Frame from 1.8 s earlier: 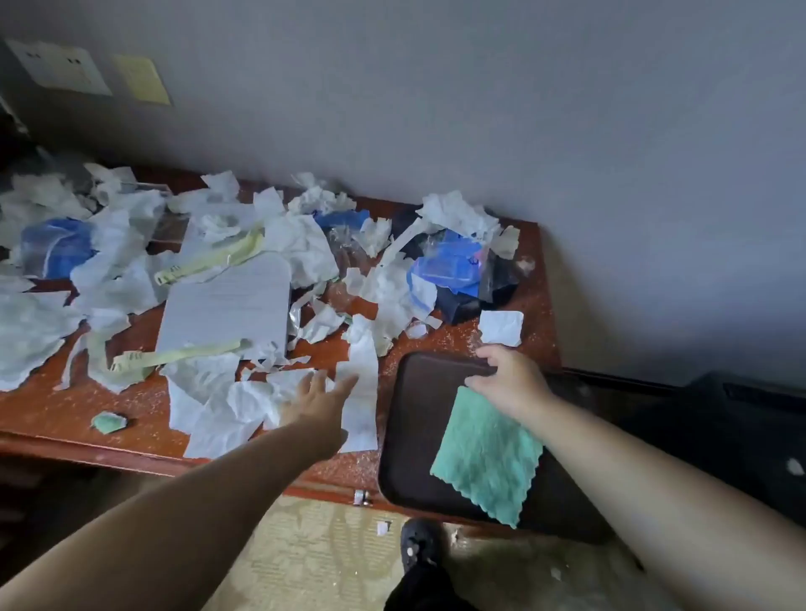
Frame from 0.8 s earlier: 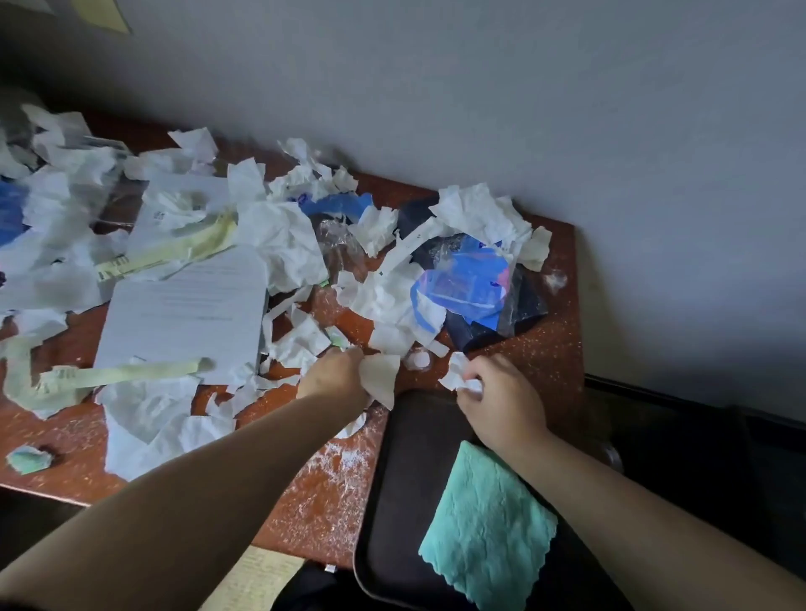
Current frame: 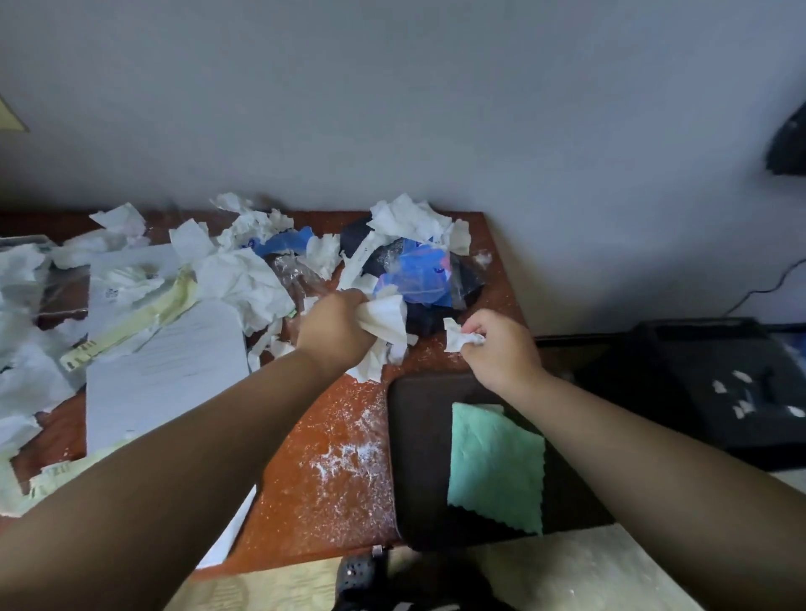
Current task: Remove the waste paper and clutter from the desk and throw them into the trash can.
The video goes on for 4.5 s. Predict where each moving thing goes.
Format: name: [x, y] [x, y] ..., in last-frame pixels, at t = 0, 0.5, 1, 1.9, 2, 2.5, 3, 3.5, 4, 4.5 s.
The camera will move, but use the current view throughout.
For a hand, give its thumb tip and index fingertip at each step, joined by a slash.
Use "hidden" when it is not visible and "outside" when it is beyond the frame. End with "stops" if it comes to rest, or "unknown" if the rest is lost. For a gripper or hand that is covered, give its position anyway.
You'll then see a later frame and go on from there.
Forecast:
torn white tissue strip: [383, 322] [612, 369] [683, 367] [616, 312] [598, 330] [510, 411] [515, 412] [515, 412] [515, 412] hidden
small white paper square: [460, 335] [680, 391] [732, 396] [650, 311] [632, 328] [533, 409] hidden hidden hidden hidden
left hand: [370, 324]/[368, 316] [610, 368]/[603, 359] [676, 369]/[671, 359] [615, 316]/[610, 310] [600, 334]/[592, 331] [517, 419]/[507, 418] [534, 398]/[532, 387] [569, 278]/[551, 270] [507, 278]/[475, 269] [449, 278]/[401, 260]
right hand: [472, 341]/[460, 330] [683, 392]/[665, 384] [726, 400]/[713, 391] [639, 319]/[638, 314] [623, 334]/[620, 328] [535, 415]/[528, 414] [558, 386]/[550, 386] [590, 273]/[587, 265] [556, 270]/[530, 255] [436, 266]/[393, 201]

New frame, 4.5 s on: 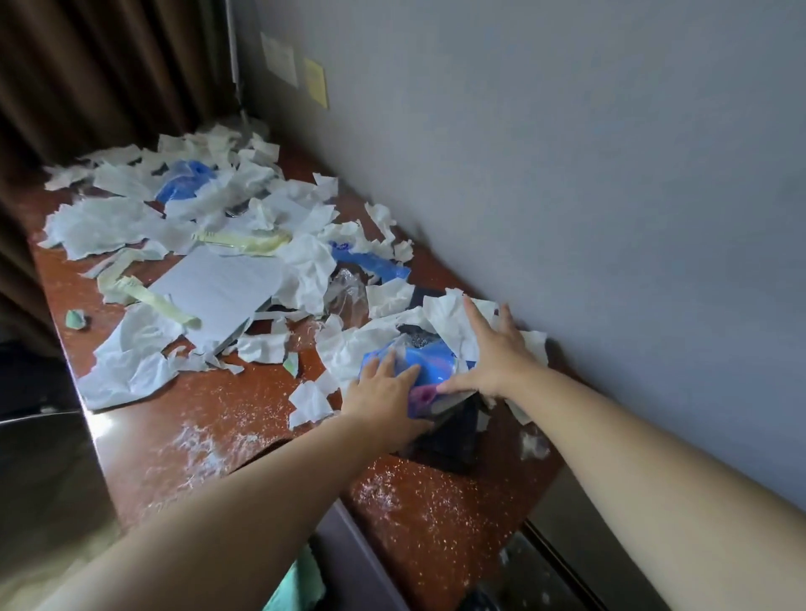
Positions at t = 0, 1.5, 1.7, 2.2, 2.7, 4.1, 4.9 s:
blue plastic wrapper with tissue: [426, 368] [561, 600] outside outside outside stops
crumpled white tissue: [345, 349] [345, 349] [345, 349] [345, 349] [345, 349] [366, 355] [456, 369]
left hand: [437, 416]/[419, 354] outside outside outside outside/[531, 601] [349, 392]/[353, 357] [434, 396]/[440, 379]
right hand: [434, 391]/[465, 297] outside outside outside outside [412, 339]/[425, 316] [506, 405]/[519, 394]

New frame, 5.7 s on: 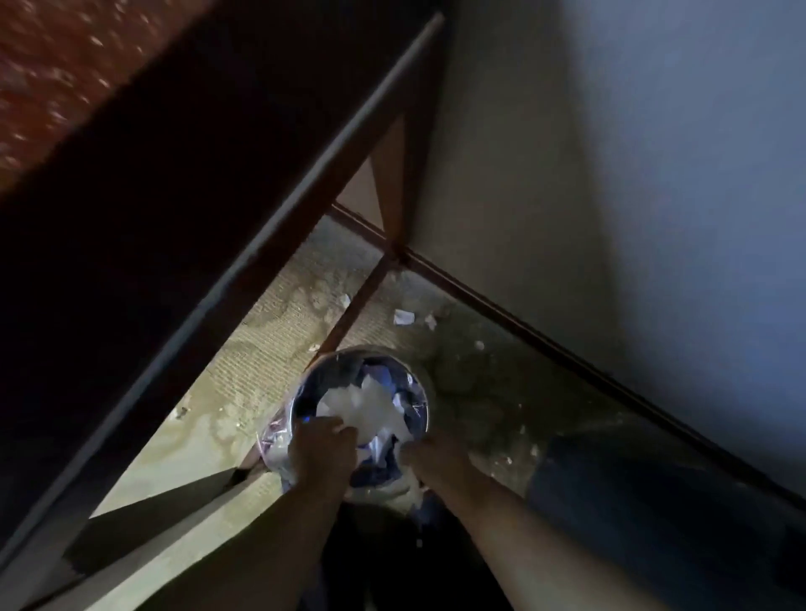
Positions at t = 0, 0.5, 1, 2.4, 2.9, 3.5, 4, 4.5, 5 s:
left hand: [333, 422]/[358, 417] [334, 408]/[336, 392] unknown
right hand: [397, 449]/[405, 452] [401, 425]/[402, 442] unknown

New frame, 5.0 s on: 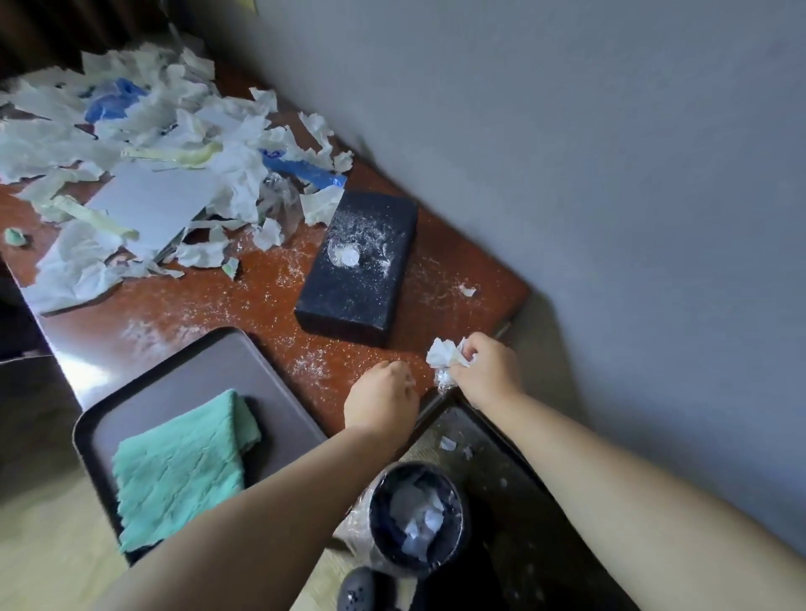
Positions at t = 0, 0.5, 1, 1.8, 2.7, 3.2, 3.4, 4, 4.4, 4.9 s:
torn white tissue scraps: [445, 357] [453, 493] [425, 517] [431, 525] stops
small round whitish scrap: [345, 254] [345, 254] [345, 254] [345, 254] [345, 254] [345, 254] [345, 254] [345, 254] [351, 261] [421, 376]
tiny white paper scrap: [467, 290] [467, 290] [467, 290] [467, 290] [464, 285] [401, 229] [369, 237] [393, 258] hidden hidden
left hand: [404, 375]/[408, 380] [397, 527]/[406, 531] [411, 530]/[420, 522] [445, 372]/[450, 345] [363, 239]/[362, 232] [338, 250]/[317, 238] [346, 246]/[324, 242] [326, 271]/[338, 287] [280, 345]/[290, 344] [397, 393]/[401, 384]
right hand: [457, 362]/[467, 363] [461, 504]/[468, 506] [426, 535]/[436, 525] [493, 425]/[495, 407] [461, 278]/[459, 276] [400, 227]/[404, 226] [367, 233]/[369, 234] [397, 256]/[394, 257] [358, 265]/[358, 259] [433, 371]/[428, 374]

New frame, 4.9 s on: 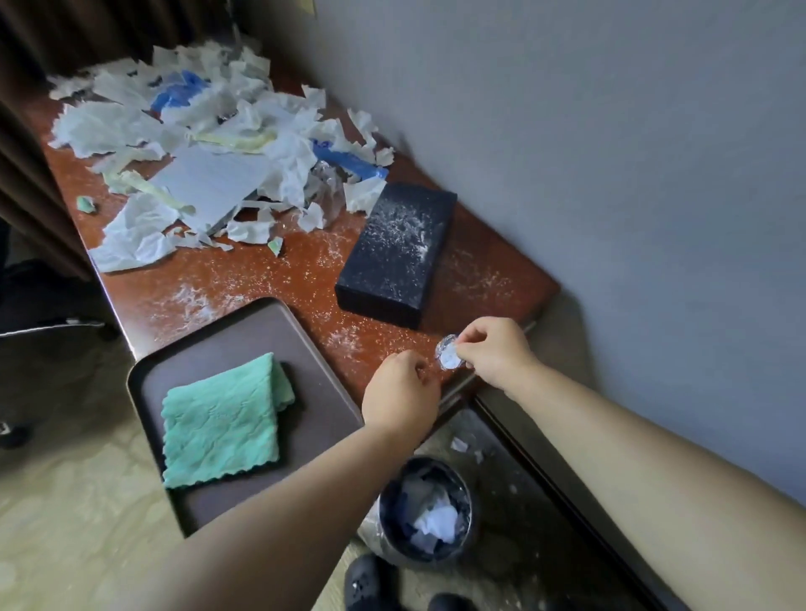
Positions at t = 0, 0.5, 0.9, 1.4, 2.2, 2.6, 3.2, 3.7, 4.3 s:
small round whitish scrap: [448, 353] [455, 507] hidden hidden hidden hidden hidden hidden hidden
large crumpled white tissue: [135, 234] [135, 234] [135, 234] [135, 234] [135, 234] [135, 234] [135, 234] [135, 234] [161, 229]
curled off-white paper strip: hidden hidden hidden hidden hidden hidden [151, 178] [151, 178] [163, 166]
left hand: [425, 364]/[429, 358] [416, 482]/[420, 487] [422, 486]/[423, 499] [419, 381]/[415, 374] outside outside outside [77, 192]/[110, 140] [118, 162]/[132, 166]
right hand: [460, 349]/[456, 350] [458, 508]/[459, 503] [474, 490]/[472, 482] [485, 390]/[480, 380] outside outside [83, 226]/[106, 213] [121, 229]/[174, 187] [157, 203]/[172, 205]

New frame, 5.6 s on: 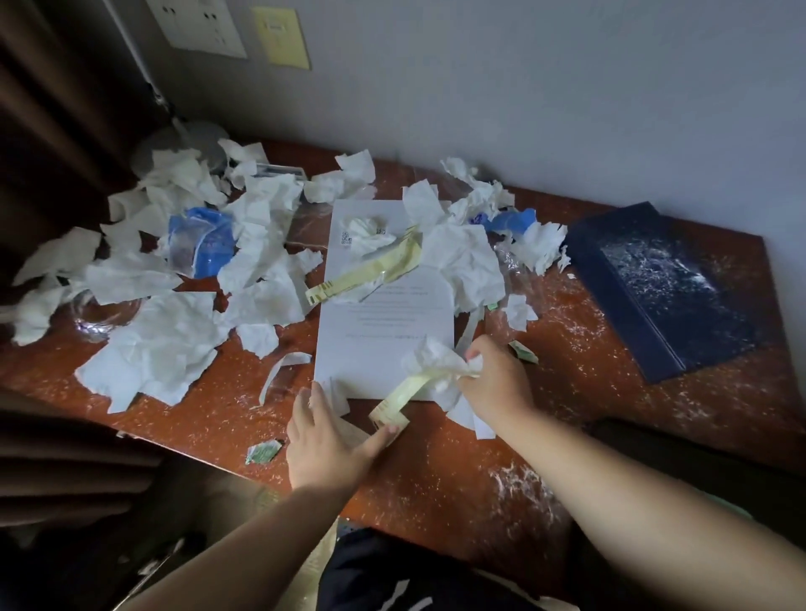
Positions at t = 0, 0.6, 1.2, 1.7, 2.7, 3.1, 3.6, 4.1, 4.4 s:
large crumpled white tissue: [453, 378] [378, 401] [358, 384] [326, 444] [356, 418] [444, 424] [542, 527] [490, 435] [670, 510]
pale yellow paper strip: [405, 392] [283, 391] [275, 375] [278, 336] [371, 293] [487, 279] [651, 401] [511, 299] [752, 357]
curled off-white paper strip: [340, 416] [340, 388] [319, 410] [315, 422] [299, 413] [300, 407] [307, 356] [461, 354] [580, 353]
left hand: [391, 417]/[312, 376] [357, 392]/[363, 383] [304, 415]/[268, 369] [281, 404]/[288, 395] [266, 419]/[277, 411] [303, 362]/[310, 371] [291, 412]/[303, 414] [364, 353]/[372, 360] [570, 404]/[572, 411]
right hand: [465, 375]/[465, 360] [359, 403]/[356, 366] [333, 386]/[351, 362] [311, 416]/[309, 407] [350, 380]/[348, 373] [439, 390]/[446, 382] [537, 501]/[547, 501] [486, 406]/[496, 384] [688, 491]/[689, 479]

